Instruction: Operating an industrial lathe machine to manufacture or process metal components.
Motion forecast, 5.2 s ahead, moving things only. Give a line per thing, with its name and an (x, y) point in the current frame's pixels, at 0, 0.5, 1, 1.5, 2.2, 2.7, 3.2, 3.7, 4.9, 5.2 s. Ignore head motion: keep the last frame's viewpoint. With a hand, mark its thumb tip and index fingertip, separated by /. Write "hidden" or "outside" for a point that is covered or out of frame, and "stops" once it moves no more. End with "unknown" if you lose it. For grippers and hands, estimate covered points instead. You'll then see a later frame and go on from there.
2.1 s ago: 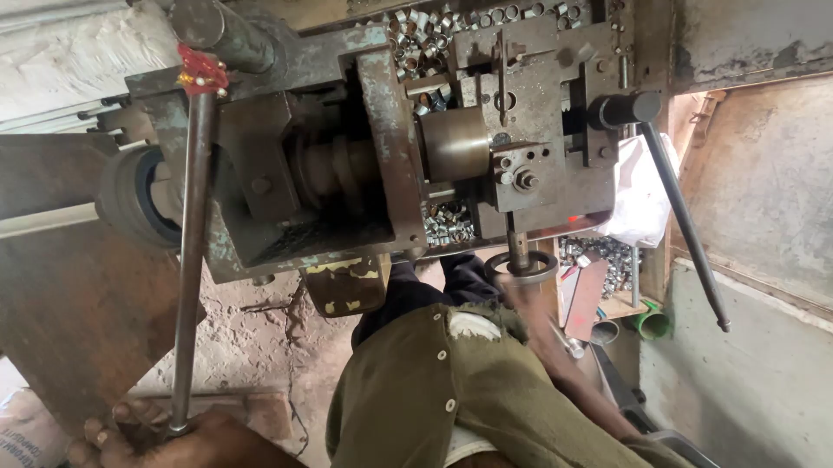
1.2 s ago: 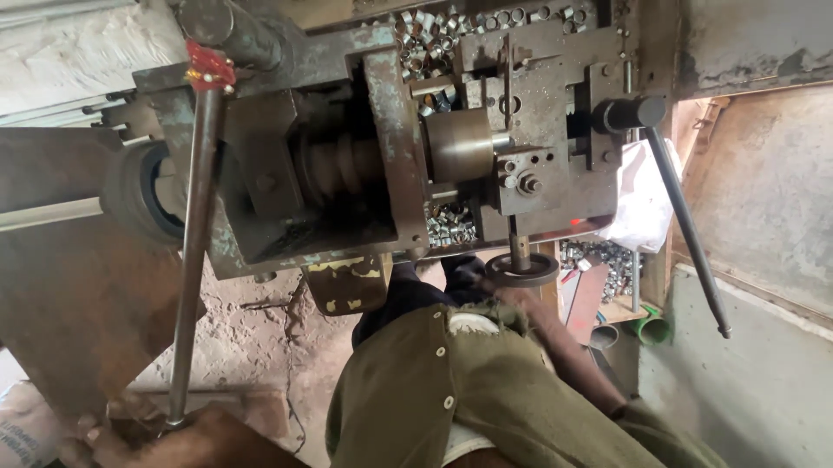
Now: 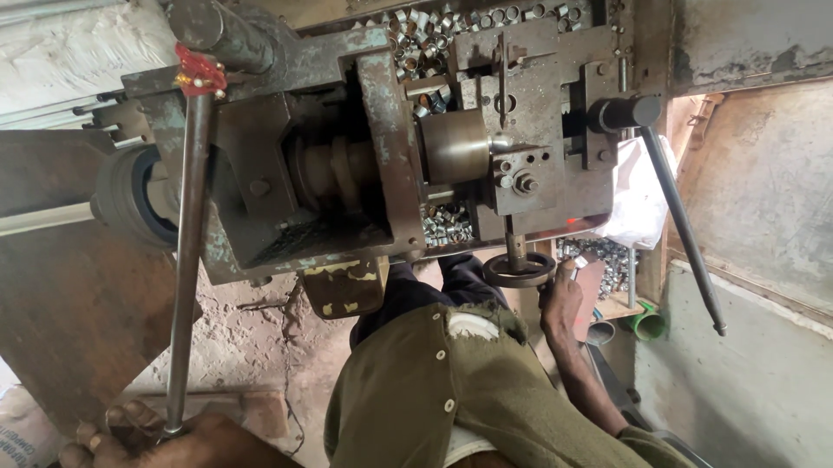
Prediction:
left hand: (125, 433)/(96, 430) (120, 413)/(93, 430) (128, 402)/(98, 430) (118, 418)/(92, 428) (125, 430)/(99, 437) (122, 410)/(99, 432) (139, 404)/(123, 432) (121, 401)/(90, 429) (126, 414)/(100, 435) (133, 411)/(108, 429)
right hand: (571, 263)/(554, 294) (512, 272)/(510, 271) (517, 276)/(505, 268) (511, 281)/(506, 267) (573, 265)/(559, 296) (490, 275)/(493, 272) (508, 282)/(502, 276) (532, 283)/(526, 280) (566, 268)/(549, 290) (498, 275)/(499, 274)

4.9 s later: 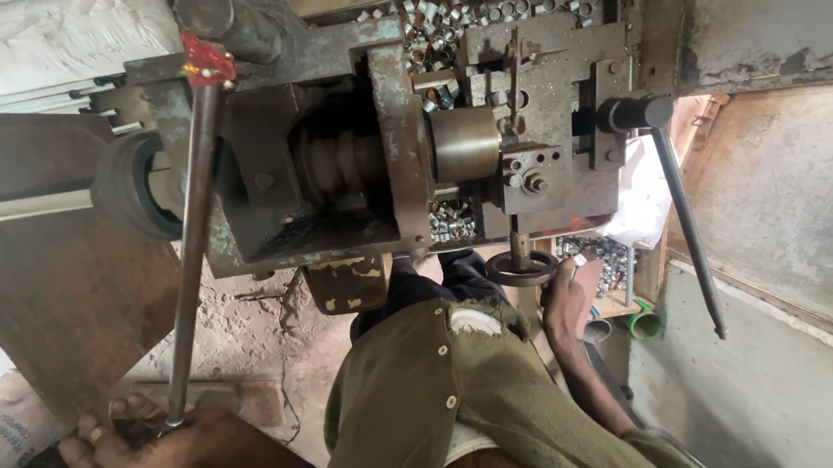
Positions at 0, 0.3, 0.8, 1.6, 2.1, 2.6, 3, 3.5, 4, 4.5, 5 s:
left hand: (119, 405)/(92, 427) (127, 403)/(100, 421) (140, 388)/(116, 421) (120, 416)/(89, 425) (123, 424)/(94, 429) (124, 409)/(100, 416) (132, 398)/(101, 426) (105, 427)/(78, 418) (121, 399)/(89, 421) (127, 408)/(99, 422) (126, 408)/(98, 417)
right hand: (566, 266)/(547, 287) (497, 271)/(498, 271) (516, 275)/(505, 266) (526, 277)/(513, 277) (571, 264)/(545, 287) (497, 272)/(502, 275) (497, 284)/(495, 279) (529, 290)/(517, 285) (548, 273)/(524, 288) (575, 263)/(550, 287) (518, 270)/(514, 275)

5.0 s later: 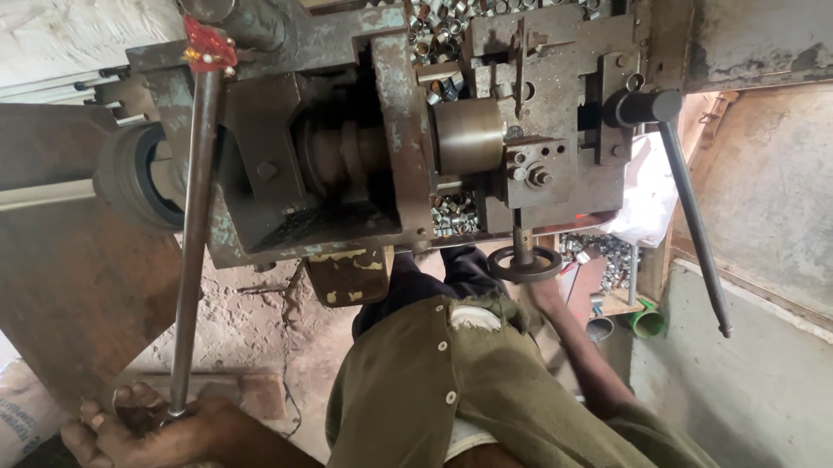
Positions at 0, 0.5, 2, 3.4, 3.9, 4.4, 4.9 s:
left hand: (125, 402)/(97, 411) (152, 394)/(127, 418) (127, 400)/(102, 418) (111, 428)/(77, 420) (110, 433)/(75, 417) (97, 442)/(74, 410) (139, 394)/(104, 417)
right hand: (520, 267)/(516, 273) (524, 270)/(513, 265) (548, 264)/(525, 282) (505, 289)/(506, 274) (577, 261)/(549, 281) (509, 267)/(507, 278) (499, 286)/(496, 279)

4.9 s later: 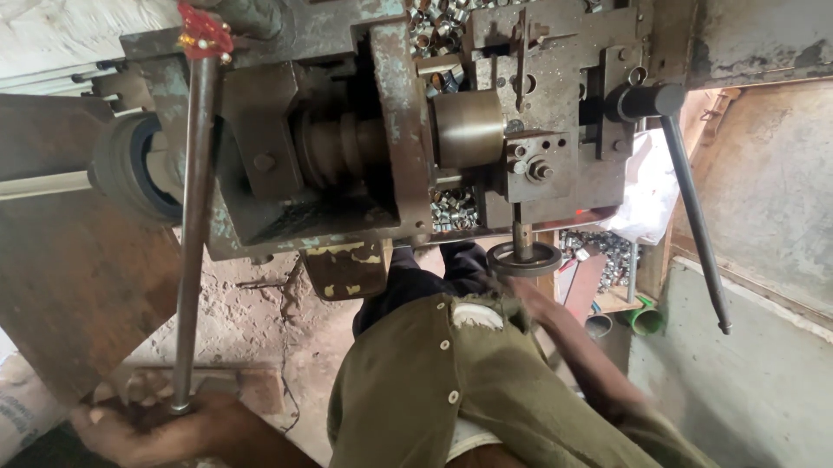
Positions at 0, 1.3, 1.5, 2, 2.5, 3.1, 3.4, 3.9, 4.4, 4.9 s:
left hand: (134, 388)/(99, 411) (119, 424)/(93, 404) (96, 438)/(85, 406) (105, 419)/(75, 406) (161, 388)/(115, 419) (107, 413)/(80, 406) (104, 430)/(84, 408) (117, 436)/(93, 408) (130, 429)/(100, 404) (145, 395)/(106, 419)
right hand: (500, 281)/(497, 274) (576, 257)/(544, 260) (578, 256)/(548, 269) (509, 268)/(505, 262) (516, 267)/(506, 264) (500, 278)/(501, 265) (562, 261)/(534, 274) (578, 257)/(551, 277) (534, 264)/(527, 267) (512, 265)/(508, 261)

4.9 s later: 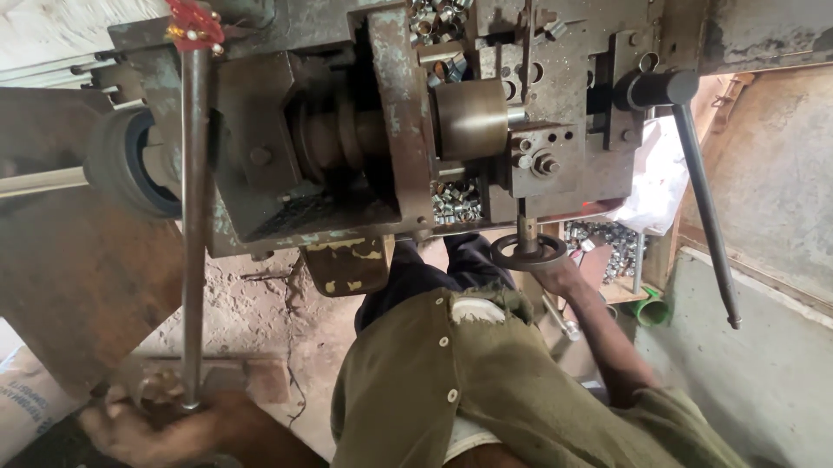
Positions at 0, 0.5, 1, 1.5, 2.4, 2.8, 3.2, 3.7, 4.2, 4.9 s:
left hand: (145, 385)/(107, 409) (97, 431)/(74, 403) (124, 410)/(96, 403) (126, 420)/(108, 397) (147, 386)/(106, 413) (131, 385)/(90, 404) (95, 433)/(74, 402) (126, 398)/(104, 398) (123, 415)/(114, 391) (129, 401)/(86, 413)
right hand: (515, 258)/(510, 254) (514, 276)/(512, 260) (581, 254)/(553, 260) (574, 254)/(551, 275) (521, 262)/(512, 253) (535, 261)/(529, 253) (570, 252)/(542, 256) (587, 247)/(558, 273) (540, 253)/(534, 252) (507, 280)/(509, 267)

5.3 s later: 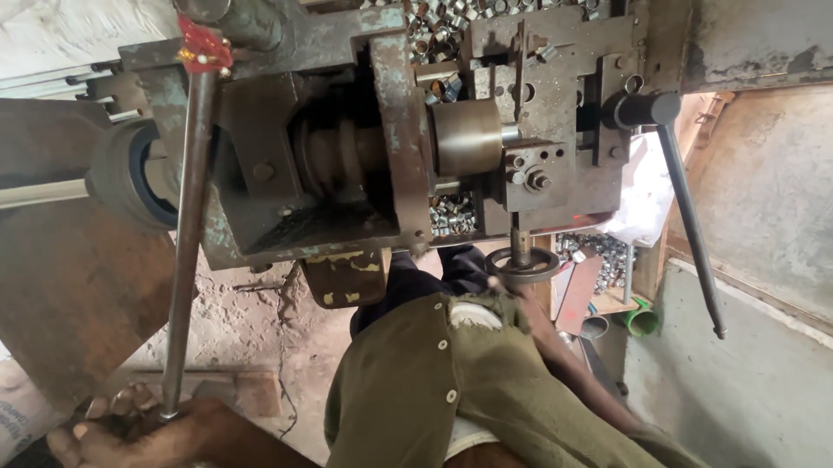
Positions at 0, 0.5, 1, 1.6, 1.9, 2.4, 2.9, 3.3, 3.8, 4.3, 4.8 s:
long steel lever with red cloth: (187, 239) (189, 236) (191, 232) (198, 228) (191, 230) (188, 233) (188, 233) (194, 235) (179, 232) (252, 291) (387, 150)
dark lathe handwheel: (522, 264) (525, 264) (524, 263) (523, 259) (525, 262) (523, 262) (524, 263) (527, 264) (520, 249) (515, 219) (565, 152)
left hand: (85, 436)/(64, 412) (89, 433)/(79, 405) (88, 435)/(64, 414) (153, 394)/(104, 419) (150, 391)/(69, 421) (93, 444)/(70, 410) (101, 446)/(76, 409) (132, 403)/(94, 406) (106, 422)/(104, 391) (266, 362)/(248, 347) (446, 204)/(393, 178)
right hand: (502, 277)/(507, 265) (578, 260)/(544, 277) (505, 270)/(510, 272) (507, 266)/(501, 262) (504, 278)/(498, 270) (520, 277)/(510, 279) (578, 258)/(548, 282) (498, 272)/(502, 270) (497, 266)/(492, 264) (504, 238)/(497, 243) (557, 177)/(554, 173)

